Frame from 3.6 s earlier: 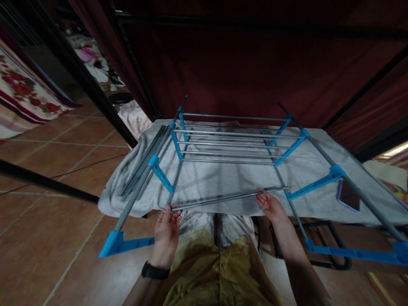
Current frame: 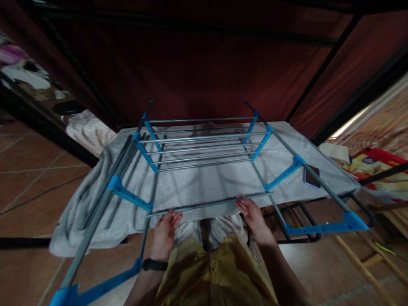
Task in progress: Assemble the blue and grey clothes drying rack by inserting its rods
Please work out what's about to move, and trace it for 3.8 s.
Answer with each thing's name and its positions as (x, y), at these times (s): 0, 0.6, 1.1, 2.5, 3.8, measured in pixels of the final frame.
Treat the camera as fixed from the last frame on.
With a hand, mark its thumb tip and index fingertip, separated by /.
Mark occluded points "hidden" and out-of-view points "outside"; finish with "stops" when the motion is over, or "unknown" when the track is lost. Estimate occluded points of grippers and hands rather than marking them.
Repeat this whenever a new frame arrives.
grey metal rod: (210, 203) (213, 210) (212, 211) (206, 207) (201, 205)
left hand: (174, 214)/(172, 213) (170, 207)/(169, 213) (169, 203)/(171, 207) (184, 200)/(183, 202) (186, 198)/(185, 198)
right hand: (243, 200)/(244, 200) (244, 209)/(244, 207) (244, 214)/(244, 213) (246, 216)/(248, 216) (245, 219)/(248, 219)

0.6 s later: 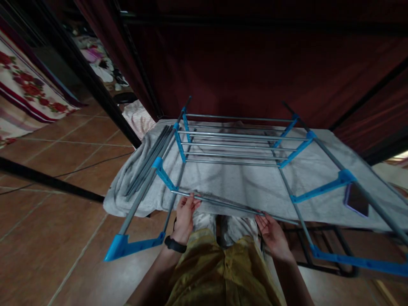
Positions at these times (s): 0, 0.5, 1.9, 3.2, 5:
grey metal rod: (233, 207) (232, 207) (227, 203) (222, 199) (223, 201)
left hand: (195, 194)/(193, 199) (196, 190)/(196, 193) (210, 190)/(207, 191) (212, 188)/(209, 188) (207, 183)/(205, 184)
right hand: (265, 214)/(265, 213) (264, 219)/(264, 218) (265, 222)/(268, 222) (264, 225)/(267, 226) unknown

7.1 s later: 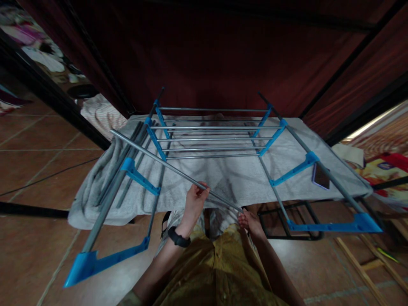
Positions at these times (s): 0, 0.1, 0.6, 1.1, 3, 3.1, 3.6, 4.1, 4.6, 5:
grey metal rod: (182, 174) (182, 174) (181, 176) (180, 176) (200, 183) (202, 184) (205, 188) (206, 188) (213, 192) (217, 193)
left hand: (211, 189)/(207, 186) (211, 190)/(207, 187) (212, 192)/(208, 188) (213, 191)/(209, 187) (210, 184)/(206, 182) (208, 182)/(204, 181) (198, 178)/(192, 175) (195, 179)/(190, 178) (195, 184)/(192, 184) (198, 187)/(195, 187)
right hand: (242, 208)/(241, 216) (242, 209)/(241, 215) (243, 211)/(244, 214) (244, 214)/(247, 210) (256, 214)/(259, 216) (256, 215)/(260, 218) (259, 217)/(264, 217) (262, 209)/(264, 208) (258, 205)/(260, 204) (257, 203)/(259, 203)

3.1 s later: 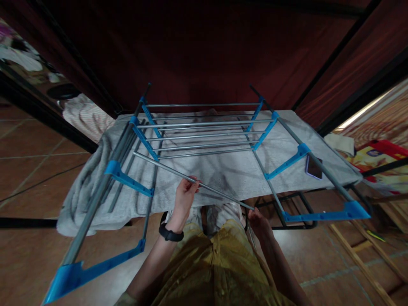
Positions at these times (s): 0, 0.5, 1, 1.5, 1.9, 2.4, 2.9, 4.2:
grey metal rod: (196, 183) (199, 186) (201, 186) (207, 189) (212, 190) (217, 193) (215, 196) (200, 186)
left hand: (201, 181)/(196, 179) (190, 177)/(184, 175) (188, 179)/(182, 177) (188, 183)/(185, 183) (191, 186)/(189, 186) (183, 184)/(176, 184) (173, 182)/(162, 179) (212, 189)/(209, 188)
right hand: (252, 209)/(256, 211) (255, 211)/(259, 211) (258, 203)/(259, 202) (253, 200)/(255, 199) (252, 198)/(254, 197) (253, 199)/(254, 200) (250, 203)/(251, 205) (242, 206)/(244, 205)

